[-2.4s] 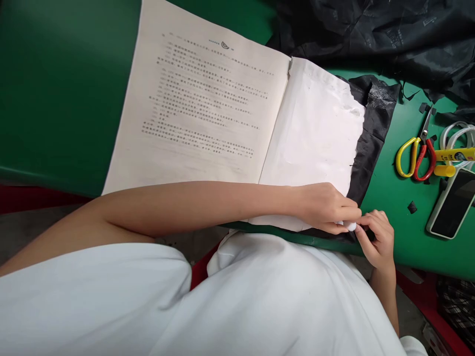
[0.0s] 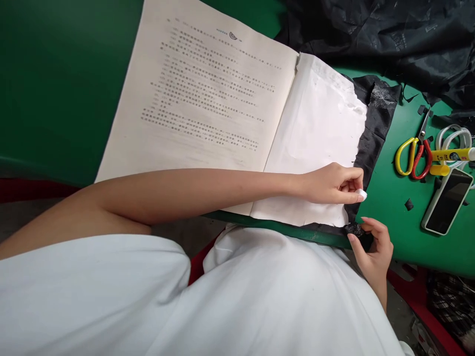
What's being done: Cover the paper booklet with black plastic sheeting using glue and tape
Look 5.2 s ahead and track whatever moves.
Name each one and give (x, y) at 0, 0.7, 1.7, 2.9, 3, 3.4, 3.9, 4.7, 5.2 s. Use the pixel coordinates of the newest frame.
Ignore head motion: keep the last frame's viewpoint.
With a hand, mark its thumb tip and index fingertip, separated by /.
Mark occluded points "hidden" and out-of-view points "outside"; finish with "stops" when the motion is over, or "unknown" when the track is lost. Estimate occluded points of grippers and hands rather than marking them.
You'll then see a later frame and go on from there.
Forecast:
small white glue cap: (361, 195) (352, 238) hidden (352, 231) (352, 231) (359, 210) stops
black plastic cover sheet: (373, 143) (369, 156) (367, 160) stops
left hand: (367, 201)/(354, 196) (348, 243)/(343, 238) (347, 230)/(336, 234) (350, 238)/(339, 231) (349, 233)/(339, 231) (363, 216)/(352, 207) (363, 218)/(354, 207) (366, 216)/(354, 208) (368, 219)/(354, 207)
right hand: (350, 235)/(360, 222) (354, 239)/(352, 238) (347, 235)/(351, 248) (355, 237)/(352, 245) (353, 236)/(353, 247) (346, 237)/(352, 231) (345, 235)/(351, 229) (337, 239)/(341, 224) (332, 237)/(338, 223)

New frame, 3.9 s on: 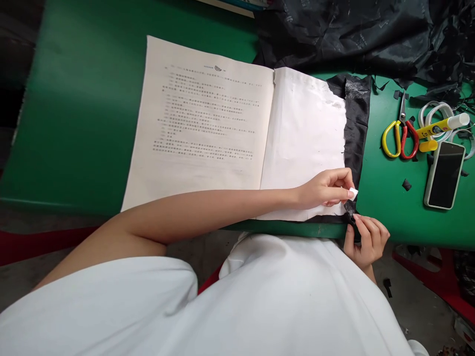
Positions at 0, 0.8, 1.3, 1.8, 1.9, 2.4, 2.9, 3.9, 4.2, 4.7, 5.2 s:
small white glue cap: (353, 193) (353, 194) (352, 194) (352, 193) (352, 192) (353, 192) (353, 192) (349, 204) (389, 185) (391, 184) (387, 186)
black plastic cover sheet: (355, 148) (355, 148) (354, 150) (355, 149) (355, 149) (355, 150) (355, 151) (355, 159) (355, 159) (355, 159) (346, 190)
left hand: (357, 199)/(348, 192) (358, 197)/(347, 192) (360, 198)/(347, 191) (361, 196)/(347, 190) (360, 195)/(347, 191) (359, 195)/(348, 191) (362, 197)/(348, 192) (359, 210)/(345, 207) (356, 217)/(347, 211) (309, 143)/(317, 125) (311, 138)/(324, 117)
right hand: (349, 224)/(352, 215) (341, 228)/(342, 213) (337, 228)/(340, 214) (336, 228)/(341, 205) (333, 228)/(339, 205) (333, 237)/(336, 215) (335, 239)/(337, 219) (343, 209)/(349, 206) (386, 189)/(390, 188) (387, 184)/(395, 176) (346, 105)/(344, 113)

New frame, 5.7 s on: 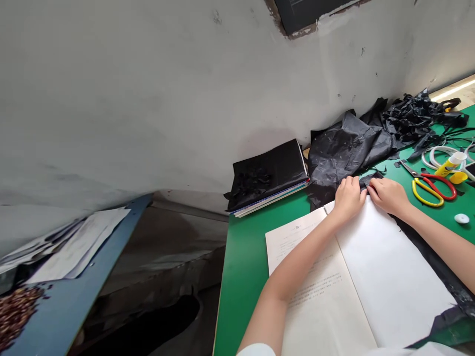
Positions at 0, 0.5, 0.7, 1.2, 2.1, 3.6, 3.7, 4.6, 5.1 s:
black plastic cover sheet: (425, 252) (422, 245) (421, 240) (420, 238) (420, 239) (423, 244) (423, 244) (427, 249) (427, 250)
left hand: (364, 190)/(358, 180) (362, 190)/(362, 187) (361, 191)/(364, 176) (363, 192)/(376, 185) (360, 188)/(362, 179) (371, 200)/(367, 196) (371, 199)/(368, 196) (366, 198)/(369, 194) (368, 201)/(374, 198)
right hand: (370, 187)/(371, 190) (381, 182)/(381, 174) (380, 183)/(380, 174) (380, 185)/(377, 172) (384, 178)/(381, 174) (388, 184)/(384, 185) (387, 184)/(383, 186) (383, 193)/(378, 193) (387, 197)/(376, 192)

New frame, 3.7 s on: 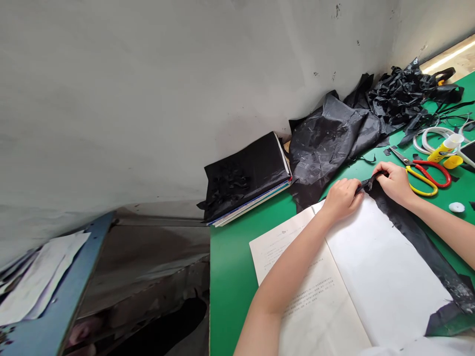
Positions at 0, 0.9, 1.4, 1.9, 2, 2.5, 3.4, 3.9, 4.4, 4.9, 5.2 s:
left hand: (362, 193)/(358, 189) (357, 193)/(360, 188) (359, 196)/(365, 191) (359, 197)/(365, 190) (359, 197)/(365, 191) (345, 192)/(349, 183) (354, 196)/(366, 186) (360, 198)/(366, 187) (366, 205)/(373, 193) (366, 204)/(375, 194) (365, 203)/(369, 201)
right hand: (379, 176)/(374, 178) (374, 187)/(369, 186) (379, 190)/(367, 184) (373, 193)/(367, 185) (375, 190)/(371, 190) (378, 185)/(377, 191) (377, 184)/(377, 190) (377, 184)/(375, 185) (376, 184)/(376, 180) (372, 183)/(371, 181) (367, 193)/(357, 186)

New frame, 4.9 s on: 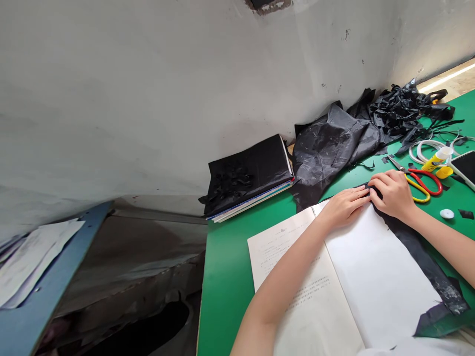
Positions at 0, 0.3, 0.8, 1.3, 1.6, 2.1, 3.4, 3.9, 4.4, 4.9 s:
left hand: (363, 207)/(372, 199) (363, 207)/(367, 205) (364, 208)/(365, 207) (364, 208)/(366, 207) (364, 208)/(366, 208) (364, 208)/(367, 204) (364, 208)/(368, 205) (366, 207)/(375, 199) (366, 207)/(376, 200) (362, 205)/(372, 198)
right hand: (370, 187)/(369, 186) (364, 197)/(355, 190) (363, 195)/(354, 185) (362, 196)/(352, 184) (361, 195)/(354, 184) (361, 194)/(356, 181) (362, 195)/(356, 181) (433, 210)/(447, 207) (397, 198)/(396, 198) (382, 183)/(383, 183)

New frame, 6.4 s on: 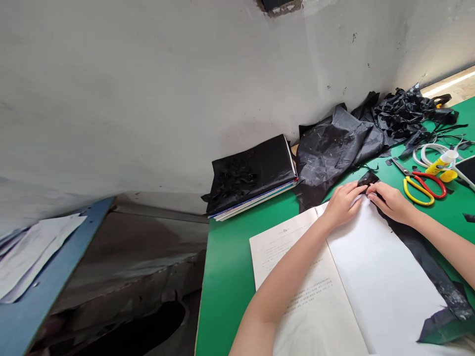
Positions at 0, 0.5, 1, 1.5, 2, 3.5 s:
left hand: (361, 200)/(367, 188) (361, 200)/(366, 185) (366, 205)/(372, 196) (367, 208)/(373, 200) (359, 199)/(370, 189) unknown
right hand: (370, 196)/(367, 197) (370, 192)/(370, 192) (379, 183)/(378, 181) (381, 185)/(377, 185) (372, 200)/(368, 196) (369, 197)/(370, 200)

